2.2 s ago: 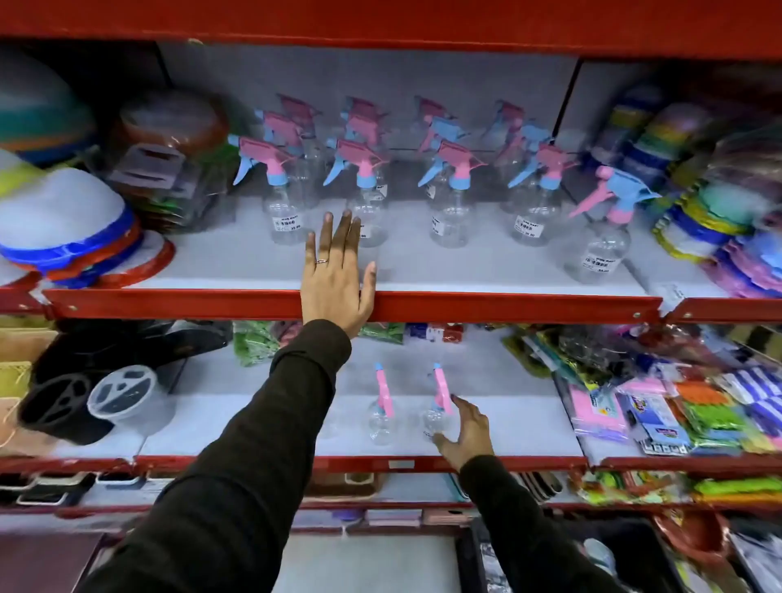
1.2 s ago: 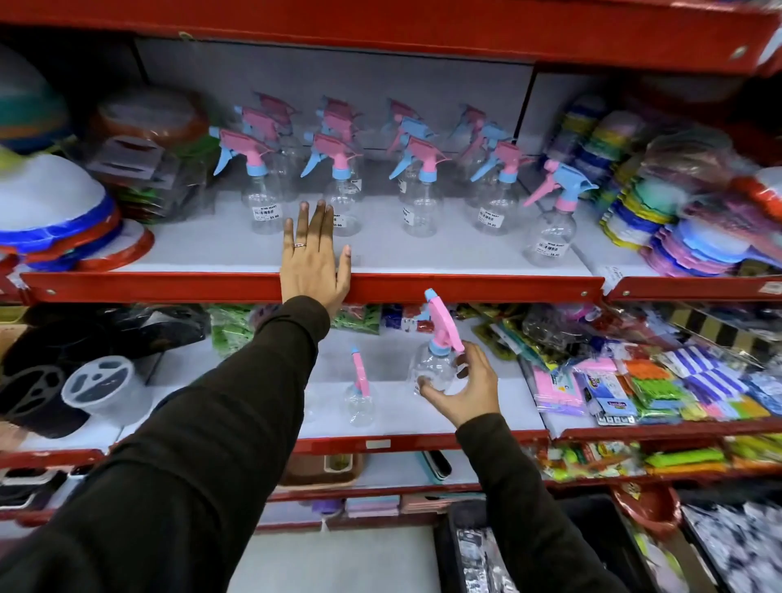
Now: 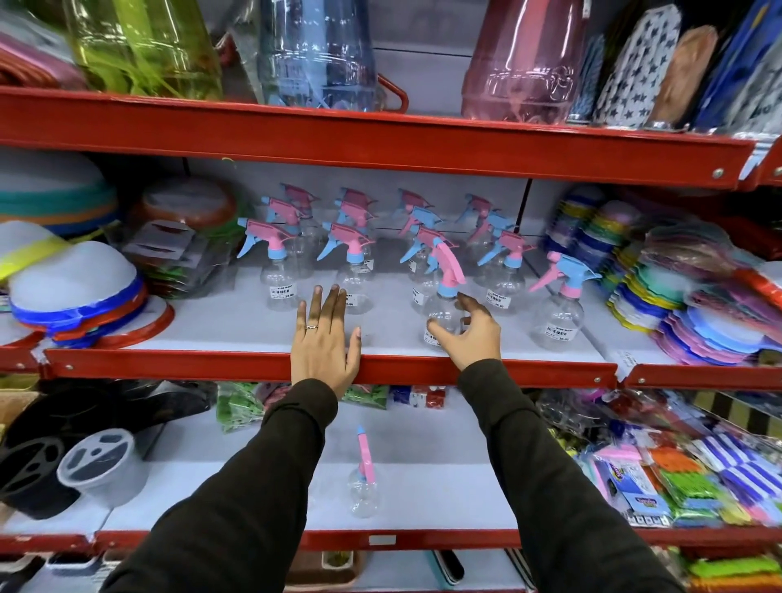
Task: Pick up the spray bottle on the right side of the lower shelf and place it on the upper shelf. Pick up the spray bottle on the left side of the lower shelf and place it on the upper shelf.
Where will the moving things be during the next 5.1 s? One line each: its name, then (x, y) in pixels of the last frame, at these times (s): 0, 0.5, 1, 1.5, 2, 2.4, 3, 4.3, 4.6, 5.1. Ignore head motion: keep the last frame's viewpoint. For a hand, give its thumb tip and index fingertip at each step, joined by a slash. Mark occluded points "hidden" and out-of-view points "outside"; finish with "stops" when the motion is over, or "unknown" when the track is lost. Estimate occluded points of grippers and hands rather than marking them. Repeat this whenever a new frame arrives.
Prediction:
clear spray bottle with pink head and blue trigger: (364, 483) (364, 483) (364, 483) (364, 483) (364, 483) (364, 483) (368, 464) (351, 303) stops
left hand: (354, 330)/(337, 294) (354, 330)/(338, 295) (354, 329)/(338, 295) (353, 332)/(338, 298) (329, 334)/(318, 301) (254, 332)/(243, 300) stops
right hand: (430, 321)/(454, 300) (423, 320)/(454, 299) (421, 321)/(454, 299) (427, 325)/(464, 295) (391, 397)/(401, 371) (349, 490)/(374, 461) (340, 481)/(371, 465) (330, 316)/(362, 300) (320, 315)/(366, 294) (324, 315)/(368, 287)

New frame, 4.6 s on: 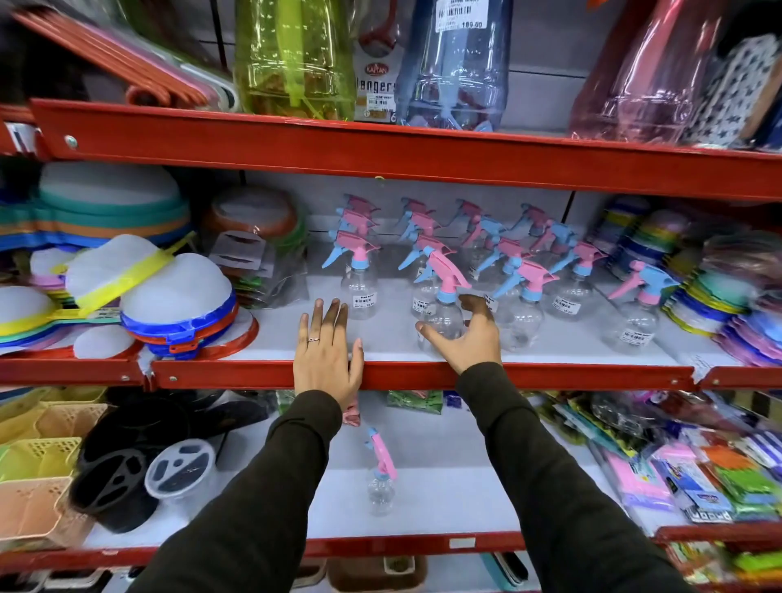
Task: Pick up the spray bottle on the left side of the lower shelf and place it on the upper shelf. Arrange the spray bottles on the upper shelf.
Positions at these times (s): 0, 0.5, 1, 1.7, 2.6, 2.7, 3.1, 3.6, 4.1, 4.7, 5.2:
clear spray bottle with pink head and blue trigger: (381, 481) (381, 481) (381, 481) (381, 481) (381, 471) (379, 472) (385, 437) (373, 323) (361, 308) stops
left hand: (356, 341)/(339, 310) (355, 341)/(339, 311) (358, 342)/(338, 311) (322, 344)/(304, 315) (319, 341)/(302, 311) (321, 341)/(302, 311) (321, 344)/(303, 316) (321, 342)/(302, 311) (321, 342)/(303, 310) (324, 344)/(307, 315) (339, 319)/(342, 324)
right hand: (421, 324)/(457, 302) (423, 324)/(458, 296) (422, 323)/(462, 299) (388, 464)/(407, 426) (362, 495)/(384, 468) (362, 497)/(383, 465) (368, 467)/(395, 426) (355, 348)/(383, 314) (346, 331)/(379, 311) (345, 331)/(375, 309) (362, 330)/(383, 312)

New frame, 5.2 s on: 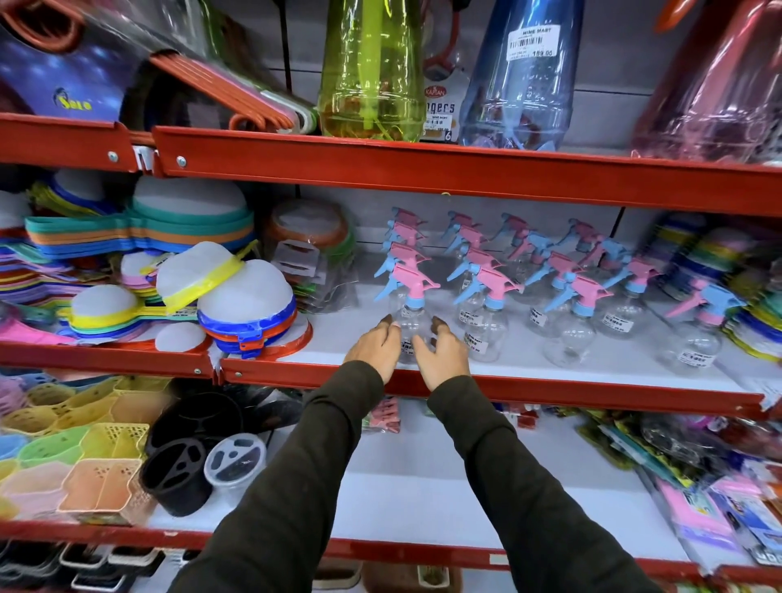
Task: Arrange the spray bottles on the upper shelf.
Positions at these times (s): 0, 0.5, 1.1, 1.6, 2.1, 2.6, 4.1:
left hand: (392, 326)/(393, 330) (392, 328)/(389, 328) (427, 330)/(436, 321) (480, 328)/(462, 314) (484, 338)/(474, 327) (504, 342)/(501, 329) (624, 355)/(613, 338)
right hand: (414, 337)/(432, 321) (407, 342)/(428, 320) (489, 349)/(501, 324) (509, 336)/(511, 318) (510, 343)/(512, 324) (558, 348)/(554, 328) (678, 359)/(671, 339)

